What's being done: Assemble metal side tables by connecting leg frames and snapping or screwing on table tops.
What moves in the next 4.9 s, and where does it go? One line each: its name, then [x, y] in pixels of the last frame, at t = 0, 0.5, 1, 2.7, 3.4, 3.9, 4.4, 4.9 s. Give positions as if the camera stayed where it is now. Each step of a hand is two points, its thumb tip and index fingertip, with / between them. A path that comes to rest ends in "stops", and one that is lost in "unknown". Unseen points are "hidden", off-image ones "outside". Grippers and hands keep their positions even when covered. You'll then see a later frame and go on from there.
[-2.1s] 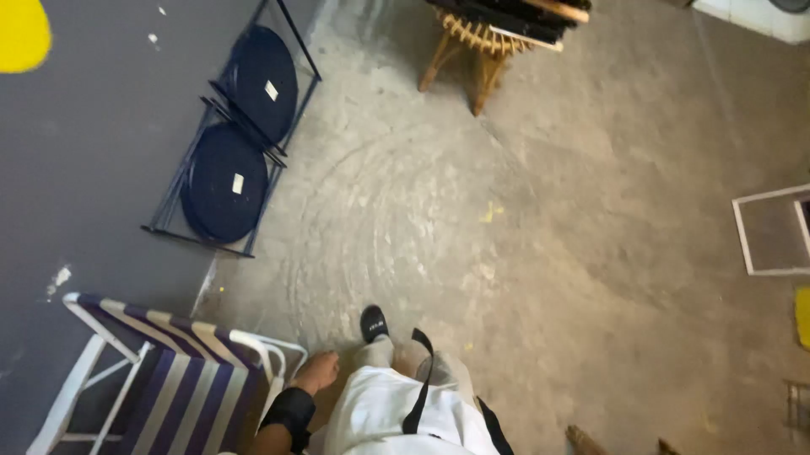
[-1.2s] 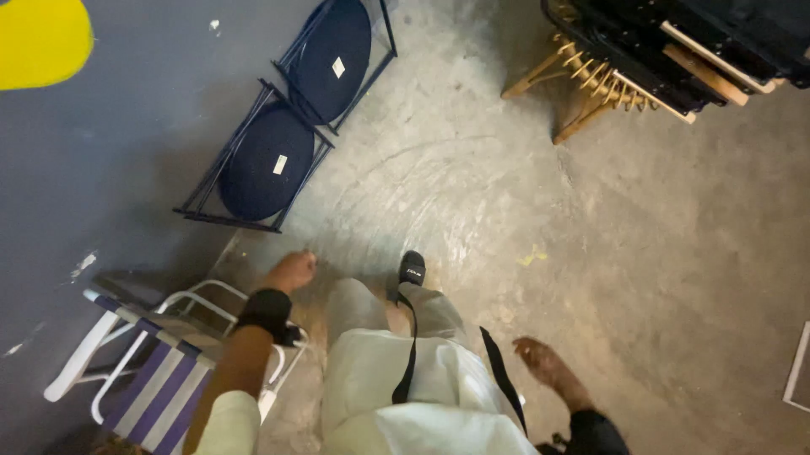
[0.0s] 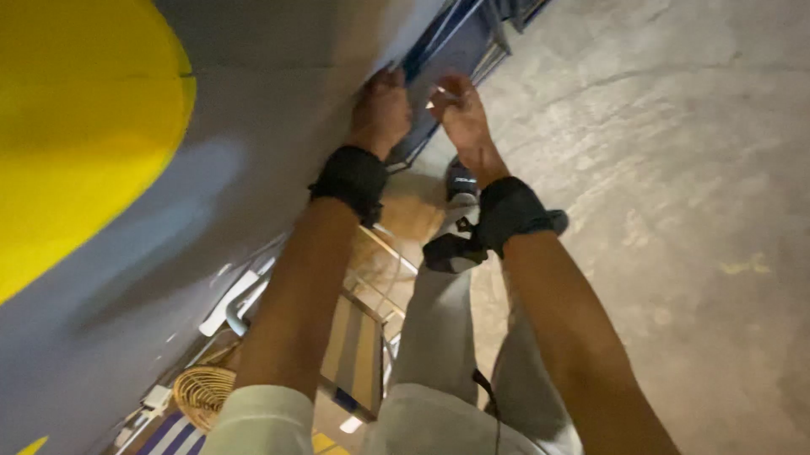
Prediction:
dark blue folding metal leg frame: [437, 78] [456, 61] [489, 49] [721, 128] [775, 115] [765, 119] [759, 129] [767, 117]
left hand: [403, 101]/[401, 70] [421, 77]/[419, 58] [430, 114]/[431, 95] [742, 105]/[751, 128] [777, 110]/[790, 125] [739, 147]/[739, 124] [703, 155]/[731, 138] [714, 163]/[738, 122]
right hand: [440, 99]/[445, 74] [444, 34]/[453, 16] [460, 61]/[464, 61] outside [809, 134]/outside [747, 150]/[796, 98] [763, 144]/[798, 100] [764, 132]/[800, 91]

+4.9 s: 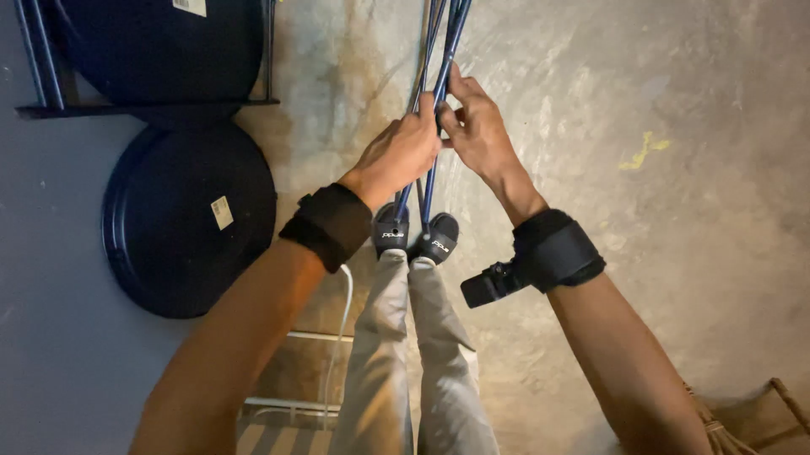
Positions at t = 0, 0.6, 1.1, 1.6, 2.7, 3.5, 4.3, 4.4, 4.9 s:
dark blue folding metal leg frame: [439, 91] [442, 95] [449, 95] [481, 105] [483, 114] [433, 110] [412, 99] stops
left hand: [433, 141]/[427, 103] [429, 123]/[428, 105] [428, 131]/[426, 115] [407, 133]/[428, 112] [389, 114]/[428, 86] [444, 167]/[418, 150] [437, 107]/[421, 97] stops
right hand: [442, 105]/[444, 62] [445, 104]/[454, 64] [449, 112]/[460, 67] [471, 142]/[476, 98] [459, 154]/[470, 105] [484, 118]/[475, 89] [444, 100]/[414, 74] [450, 101]/[413, 74] [458, 99]/[415, 75]

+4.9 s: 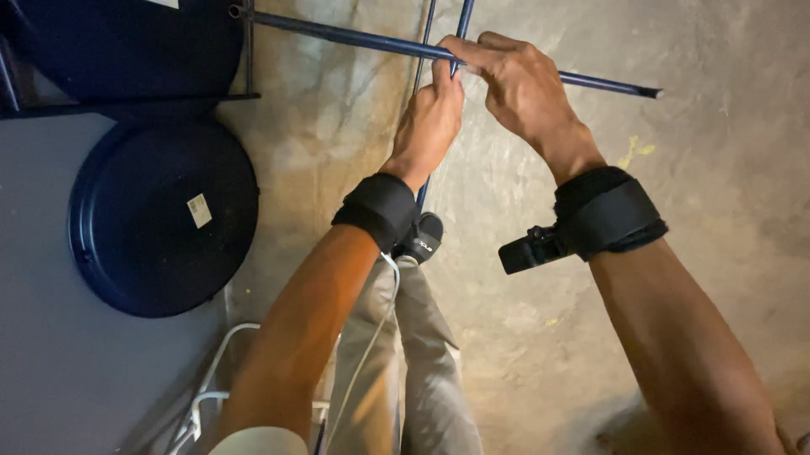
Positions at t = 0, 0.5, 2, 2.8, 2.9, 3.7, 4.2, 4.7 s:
dark blue folding metal leg frame: [453, 61] [447, 46] [438, 56] [435, 100] stops
round blue perforated metal table top: [165, 215] [165, 215] [165, 215] [165, 215] [165, 215] [165, 215] [165, 215] [158, 141]
left hand: [461, 82]/[446, 67] [464, 81]/[447, 58] [459, 80]/[439, 58] [323, 243]/[318, 239] [319, 277]/[316, 270] [303, 325]/[300, 322] [273, 260]/[270, 255] [185, 165]/[171, 159]
right hand: [487, 73]/[445, 43] [494, 72]/[445, 41] [488, 72]/[441, 38] [540, 251]/[527, 231] [538, 295]/[523, 279] [486, 317]/[483, 317] [518, 280]/[512, 276] [252, 152]/[230, 133]

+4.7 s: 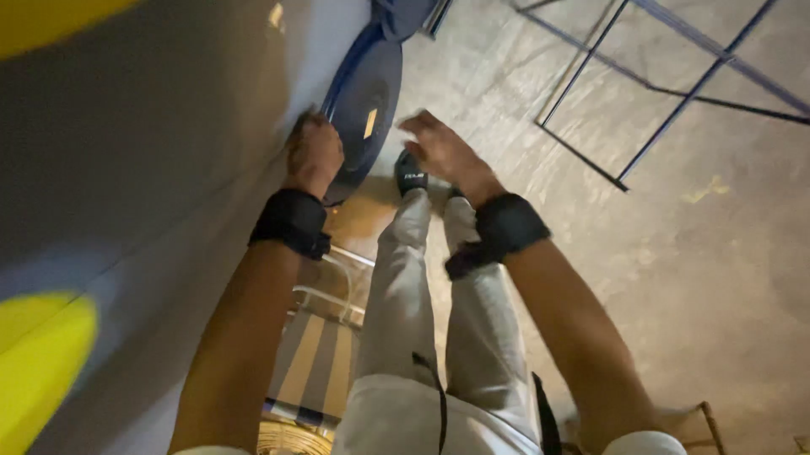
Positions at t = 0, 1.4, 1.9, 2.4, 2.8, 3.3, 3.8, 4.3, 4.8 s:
round blue perforated metal table top: [358, 114] [369, 19] [364, 9] outside outside outside [428, 19] [454, 88] [512, 98]
left hand: [335, 137]/[325, 129] [358, 74]/[346, 46] [348, 76]/[334, 41] [341, 77]/[324, 50] [348, 94]/[331, 60] [351, 88]/[358, 54] [413, 109]/[418, 63] [473, 188]/[485, 148] [517, 205]/[538, 173]
right hand: [411, 145]/[402, 125] [355, 71]/[330, 40] [344, 82]/[338, 39] [353, 83]/[333, 30] [360, 77]/[342, 34] [382, 44]/[379, 32] [483, 2]/[480, 4] [543, 86]/[553, 81] [628, 119]/[637, 103]

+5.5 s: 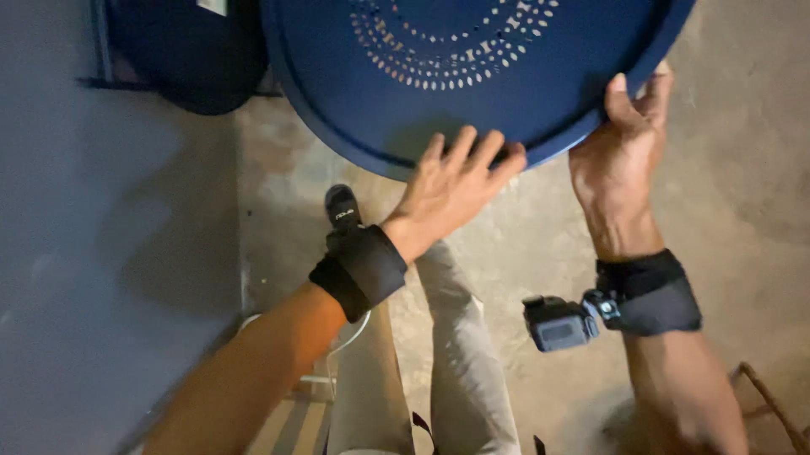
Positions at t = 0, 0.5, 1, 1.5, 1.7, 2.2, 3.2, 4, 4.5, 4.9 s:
round blue perforated metal table top: [462, 25] outside [459, 27] [477, 29] [471, 22] [449, 16] [452, 3] stops
left hand: [487, 171]/[512, 144] [486, 135]/[501, 86] [440, 137]/[423, 80] [432, 124]/[427, 129] [431, 113]/[432, 114] [404, 92]/[409, 88] [394, 103]/[395, 89] [405, 125]/[401, 148] [408, 127]/[409, 136] [405, 115]/[406, 117]
right hand: [611, 80]/[635, 51] [589, 65]/[612, 30] [577, 83]/[590, 56] [561, 88]/[549, 76] [489, 110]/[487, 98] [443, 96]/[441, 97] [427, 117]/[425, 118] [427, 138]/[424, 139] [426, 137]/[422, 134] [418, 131]/[454, 131]

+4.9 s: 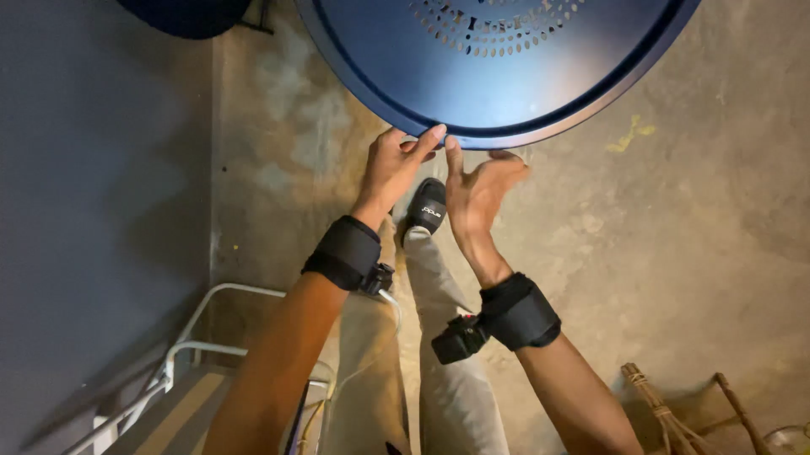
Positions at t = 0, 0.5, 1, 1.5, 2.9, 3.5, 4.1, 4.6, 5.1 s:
round blue perforated metal table top: [497, 25] [491, 36] [493, 32] [500, 28] [401, 26] [430, 20] [436, 31] [444, 27] [461, 24]
left hand: [439, 132]/[438, 132] [438, 122]/[446, 121] [442, 126]/[450, 126] [449, 130]/[448, 144] [596, 71]/[601, 63] [611, 87]/[608, 79] [609, 100]/[613, 87] [605, 101]/[624, 89] [611, 95]/[622, 89]
right hand: [449, 146]/[484, 148] [455, 142]/[452, 117] [464, 145]/[457, 118] [466, 151]/[459, 127] [593, 94]/[579, 76] [589, 107]/[577, 91] [580, 101]/[565, 96] [593, 108]/[575, 97] [590, 124]/[585, 103]

